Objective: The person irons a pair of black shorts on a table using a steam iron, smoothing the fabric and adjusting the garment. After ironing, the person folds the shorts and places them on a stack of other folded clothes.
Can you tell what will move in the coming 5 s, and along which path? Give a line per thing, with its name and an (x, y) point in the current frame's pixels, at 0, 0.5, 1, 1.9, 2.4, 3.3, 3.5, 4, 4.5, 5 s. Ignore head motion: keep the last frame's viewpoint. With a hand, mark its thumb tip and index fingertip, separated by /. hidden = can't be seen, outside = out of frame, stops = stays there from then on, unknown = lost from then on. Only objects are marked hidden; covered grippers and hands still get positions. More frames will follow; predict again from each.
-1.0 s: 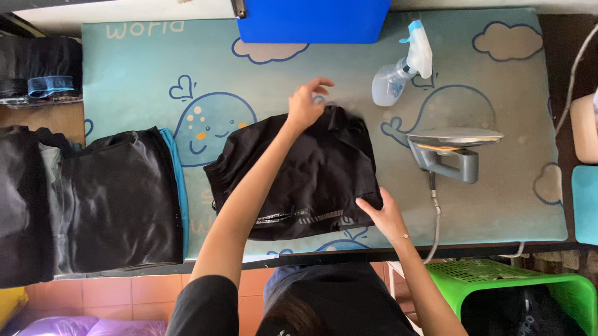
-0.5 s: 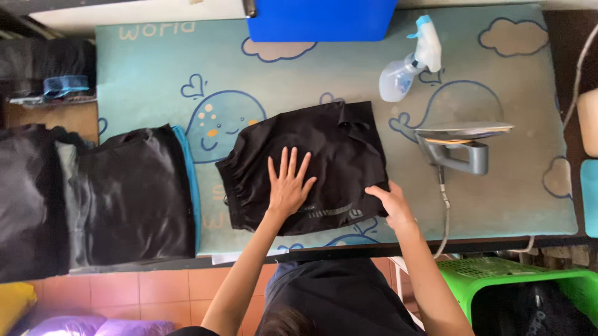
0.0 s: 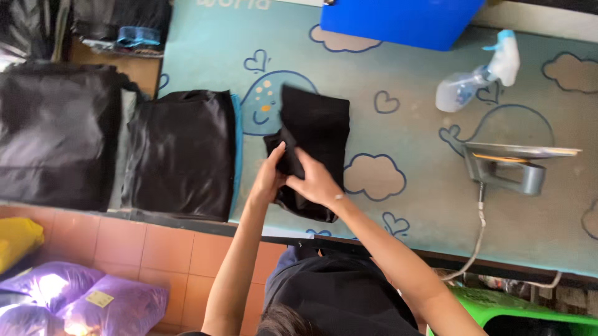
black shorts: (313, 149) (305, 156) (307, 158) (308, 153) (311, 160) (304, 157) (305, 161) (266, 132) (163, 135) (172, 142)
left hand: (288, 147)/(294, 154) (279, 170)/(264, 163) (272, 186)/(263, 175) (298, 178)/(283, 157) (285, 183)/(266, 183) (287, 179)/(262, 180) (292, 187)/(274, 188) (239, 105)/(235, 110) (124, 141)/(125, 155) (148, 175)/(116, 148)
right hand: (285, 179)/(290, 151) (319, 210)/(322, 185) (334, 224)/(323, 210) (316, 177)/(333, 157) (332, 113)/(347, 107) (322, 124)/(339, 121) (320, 169)/(339, 173) (286, 114)/(305, 115) (188, 129)/(221, 110) (205, 159)/(228, 144)

